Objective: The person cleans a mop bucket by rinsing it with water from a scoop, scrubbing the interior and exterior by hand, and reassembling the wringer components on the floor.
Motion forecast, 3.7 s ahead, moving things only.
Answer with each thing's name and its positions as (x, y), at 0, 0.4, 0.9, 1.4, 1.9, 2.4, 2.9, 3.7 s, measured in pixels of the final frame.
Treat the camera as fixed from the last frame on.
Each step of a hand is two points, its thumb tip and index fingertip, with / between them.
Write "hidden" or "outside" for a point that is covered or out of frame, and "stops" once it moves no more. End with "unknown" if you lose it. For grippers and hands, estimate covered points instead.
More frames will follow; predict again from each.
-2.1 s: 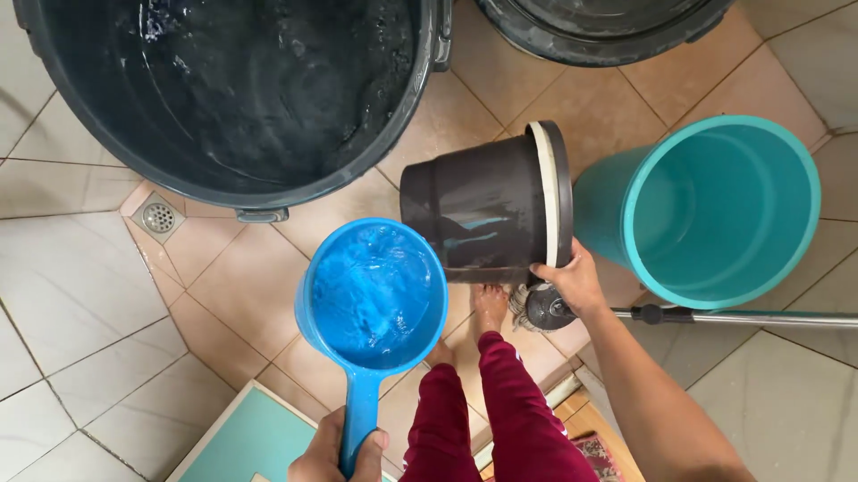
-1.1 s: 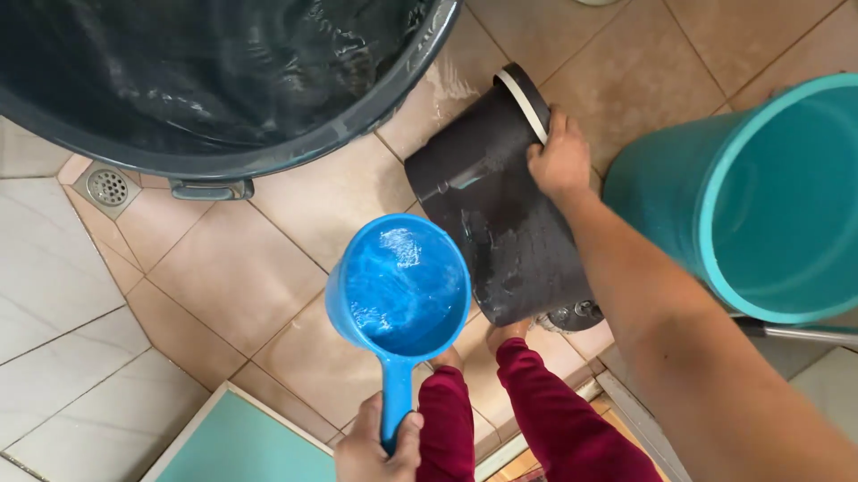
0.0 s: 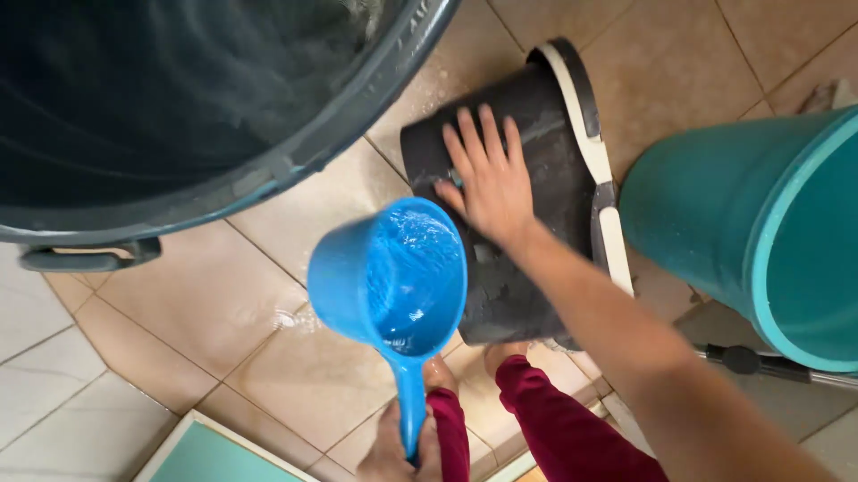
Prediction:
blue plastic water scoop: (395, 281) (444, 306) (421, 318) (458, 325) (496, 335) (418, 372) (354, 381) (315, 355)
dark spin mop bucket with white handle: (516, 208) (521, 189) (525, 183) (531, 178) (542, 169) (602, 286) (577, 300) (602, 229)
left hand: (426, 416)/(405, 392) (446, 456)/(425, 428) (427, 459)/(410, 435) (470, 455)/(452, 427) outside/(479, 451) outside outside outside
right hand: (439, 188)/(451, 132) (474, 222)/(498, 165) (479, 242)/(514, 205) (550, 259)/(602, 257) (628, 252)/(669, 250) (690, 224)/(737, 212) (608, 131)/(645, 103) (458, 249)/(486, 147)

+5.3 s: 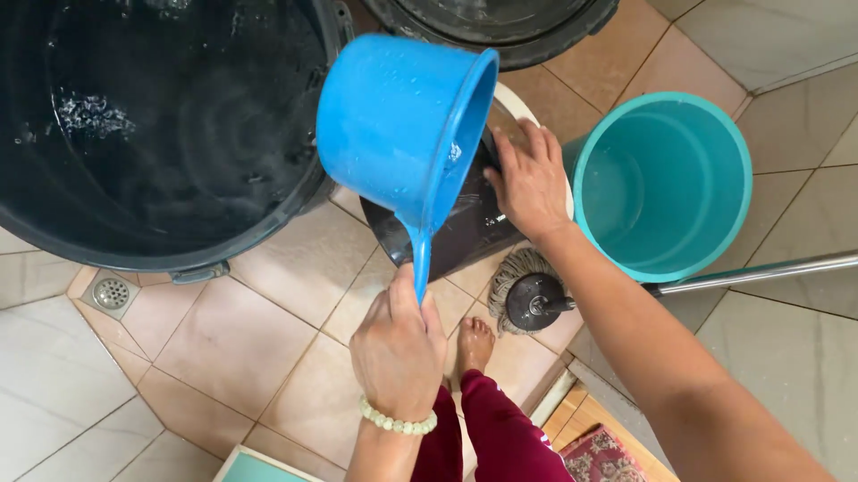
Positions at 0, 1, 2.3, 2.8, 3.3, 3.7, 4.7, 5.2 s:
blue plastic water scoop: (406, 134) (344, 245) (338, 308) (339, 305) (359, 313) (380, 300) (334, 310) (325, 318)
dark spin mop bucket with white handle: (466, 194) (459, 243) (442, 282) (422, 274) (436, 266) (415, 267) (393, 235) (377, 236)
left hand: (427, 292)/(410, 263) (387, 386)/(366, 371) (363, 386)/(348, 381) (382, 347)/(368, 343) (396, 354)/(389, 350) (402, 350)/(395, 345) (358, 363)/(353, 360) (353, 364)/(350, 363)
right hand: (482, 172)/(496, 129) (382, 193)/(368, 200) (378, 304)/(391, 279) (418, 267)/(436, 240) (417, 264)/(418, 239) (444, 270)/(471, 238) (460, 222)/(457, 206) (402, 215)/(440, 184)

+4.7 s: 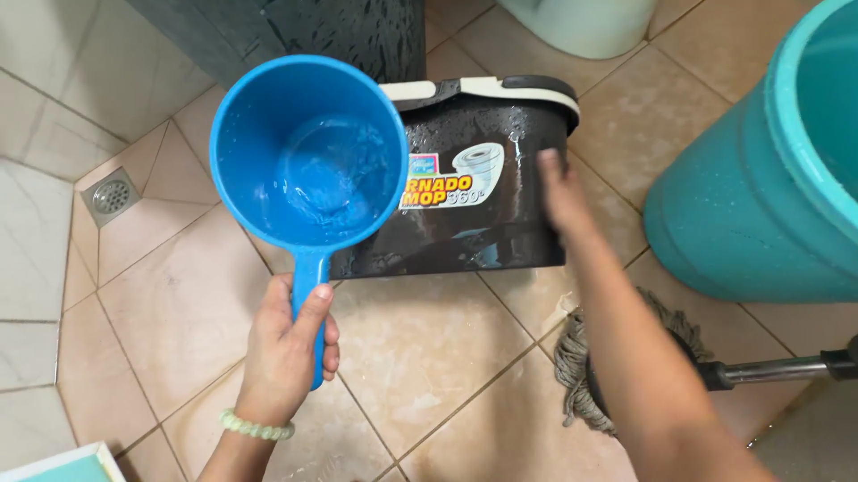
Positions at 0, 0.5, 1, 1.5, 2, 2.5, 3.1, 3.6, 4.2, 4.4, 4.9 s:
blue plastic water scoop: (310, 158) (289, 158) (132, 200) (187, 97) (137, 82) outside outside outside (234, 173) (257, 122) (295, 192)
dark spin mop bucket with white handle: (445, 181) (422, 176) (406, 165) (418, 169) (399, 169) (385, 187) (383, 176) (375, 174) (403, 170) (404, 175) (338, 223)
left hand: (320, 288)/(318, 297) (309, 280)/(310, 294) (171, 340)/(173, 335) (262, 279)/(234, 249) (255, 262)/(214, 237) outside outside outside (209, 268)/(159, 295) (247, 243)/(208, 251) (275, 302)/(235, 289)
right hand: (548, 147)/(545, 163) (462, 139)/(523, 105) (336, 139)/(354, 96) (280, 175)/(264, 118) (457, 130)/(519, 89) (375, 278)/(359, 185) (381, 268)/(357, 177) (377, 263)/(357, 178) (389, 227)/(392, 179) (420, 169)/(456, 104) (399, 245)/(420, 202)

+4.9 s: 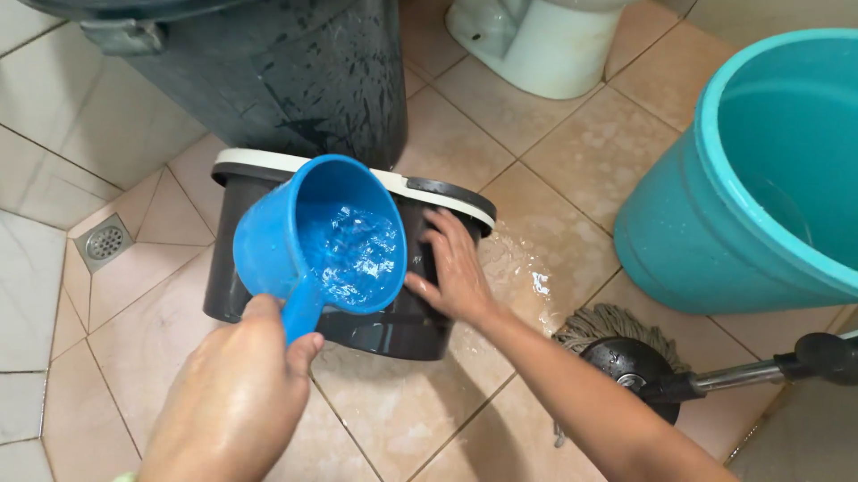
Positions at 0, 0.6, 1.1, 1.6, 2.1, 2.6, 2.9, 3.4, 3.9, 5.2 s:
blue plastic water scoop: (323, 240) (295, 214) (224, 223) (185, 257) (197, 291) (271, 232) (284, 240) (465, 159) (368, 205) (333, 206)
dark spin mop bucket with white handle: (351, 261) (352, 254) (492, 207) (484, 227) (488, 225) (494, 208) (513, 196) (522, 202) (504, 211) (508, 198)
left hand: (309, 337)/(272, 328) (258, 324)/(245, 318) (179, 344)/(168, 339) (149, 349)/(138, 354) (170, 396)/(133, 389) (233, 351)/(211, 346) (281, 338)/(250, 328) (448, 258)/(418, 251) (363, 311)/(329, 303) (317, 317)/(287, 294)
right hand: (407, 279)/(425, 239) (469, 201)/(478, 182) (508, 88)/(571, 34) (311, 209)/(316, 200) (334, 276)/(331, 260) (393, 224)/(387, 179) (462, 188)/(505, 140) (505, 241)/(508, 183) (618, 214)/(627, 231) (553, 158)/(611, 91)

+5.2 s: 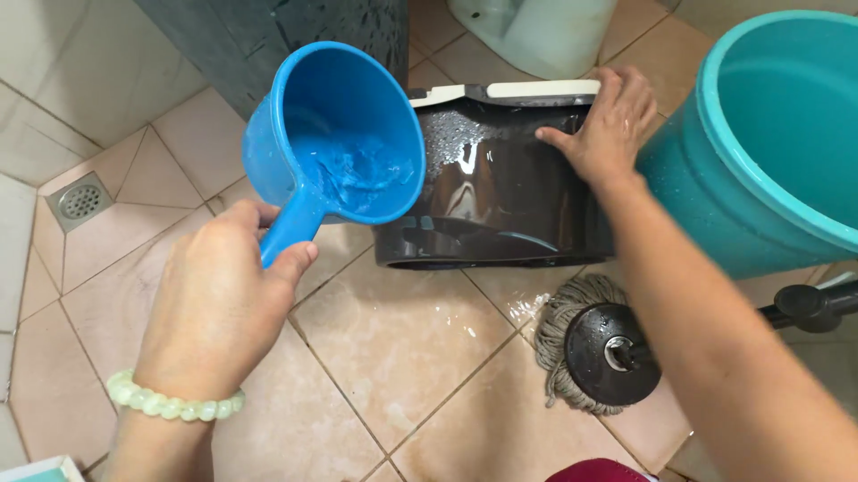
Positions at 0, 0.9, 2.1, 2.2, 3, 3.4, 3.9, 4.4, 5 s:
blue plastic water scoop: (335, 138) (240, 110) (129, 98) (168, 96) (176, 16) outside outside (207, 71) (313, 243)
dark spin mop bucket with white handle: (496, 177) (488, 172) (468, 186) (471, 186) (482, 195) (478, 207) (468, 203) (460, 217) (464, 209)
left hand: (313, 245)/(283, 225) (224, 236)/(195, 217) (149, 213)/(104, 193) (205, 217)/(163, 213) (155, 200)/(93, 149) (406, 46)/outside outside (159, 267)/(84, 202) (230, 448)/(256, 363)
right hand: (540, 139)/(596, 77) (438, 201)/(483, 163) (404, 127)/(412, 102) (388, 137)/(394, 110) (527, 19)/(583, 2) (490, 77)/(513, 41) (531, 183)/(553, 166) (543, 225)/(554, 193) (356, 275)/(360, 249)

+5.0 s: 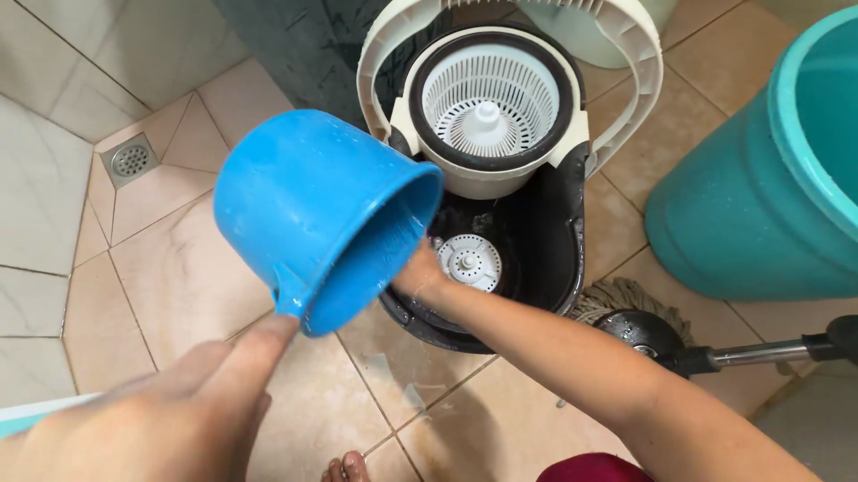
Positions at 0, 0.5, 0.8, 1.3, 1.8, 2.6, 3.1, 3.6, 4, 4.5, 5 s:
blue plastic water scoop: (328, 218) (358, 271) (336, 250) (269, 215) (326, 256) (326, 251) (334, 255) (336, 259) (331, 255) (329, 241) (327, 239)
dark spin mop bucket with white handle: (489, 194) (490, 198) (481, 200) (481, 205) (476, 209) (479, 207) (484, 207) (488, 209) (482, 204) (486, 207) (484, 214)
left hand: (234, 419)/(265, 337) (267, 452)/(287, 364) (255, 409)/(266, 322) (303, 278)/(303, 266) (362, 276)/(378, 294) (374, 279)/(384, 299) (386, 283)/(394, 306) (390, 294)/(396, 313) (378, 288)/(389, 304) (372, 280)/(382, 299) (368, 274)/(375, 293)
right hand: (373, 256)/(379, 229) (428, 360)/(454, 332) (406, 335)/(393, 305) (405, 322)/(404, 298) (387, 297)/(389, 298) (389, 299)/(396, 305) (517, 335)/(536, 325) (517, 326)/(516, 305) (539, 249)/(542, 208) (518, 188)/(498, 154) (543, 176)/(569, 121)

